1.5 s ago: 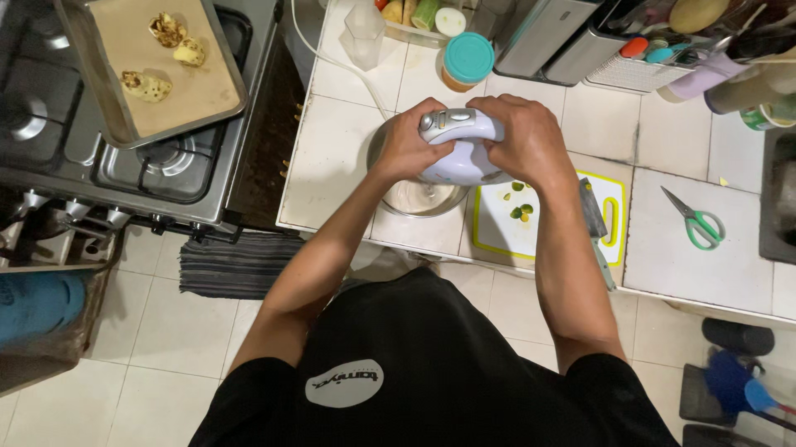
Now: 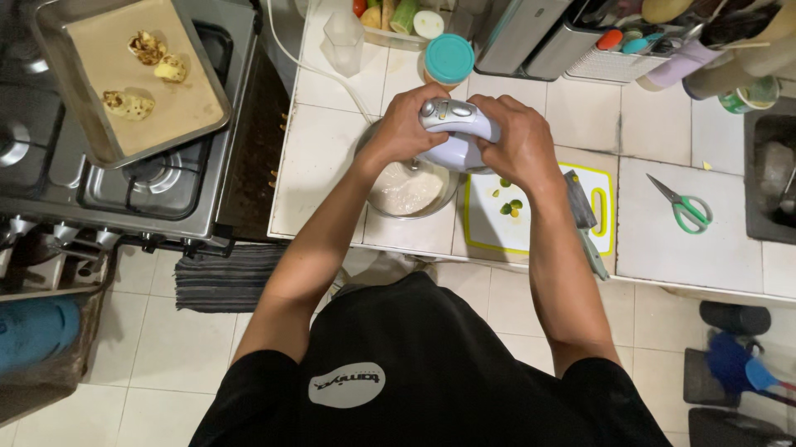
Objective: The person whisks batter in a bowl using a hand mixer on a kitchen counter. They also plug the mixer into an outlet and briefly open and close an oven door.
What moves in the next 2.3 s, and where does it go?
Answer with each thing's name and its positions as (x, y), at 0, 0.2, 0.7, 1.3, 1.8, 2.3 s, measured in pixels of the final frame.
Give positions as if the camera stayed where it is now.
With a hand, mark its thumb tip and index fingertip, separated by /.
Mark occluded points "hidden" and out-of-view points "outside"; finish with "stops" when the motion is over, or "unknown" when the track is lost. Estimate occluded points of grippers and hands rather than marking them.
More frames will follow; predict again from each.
white and lavender electric hand mixer: (456, 134) (463, 139) (453, 159) (423, 138) (459, 134) (465, 151)
left hand: (446, 134)/(447, 103) (453, 140)/(453, 112) (442, 159)/(437, 134) (411, 141)/(402, 116) (448, 138)/(443, 106) (455, 150)/(448, 124)
right hand: (480, 145)/(469, 104) (490, 148)/(476, 110) (477, 157)/(456, 125) (447, 139)/(426, 105) (488, 136)/(467, 99) (490, 151)/(470, 113)

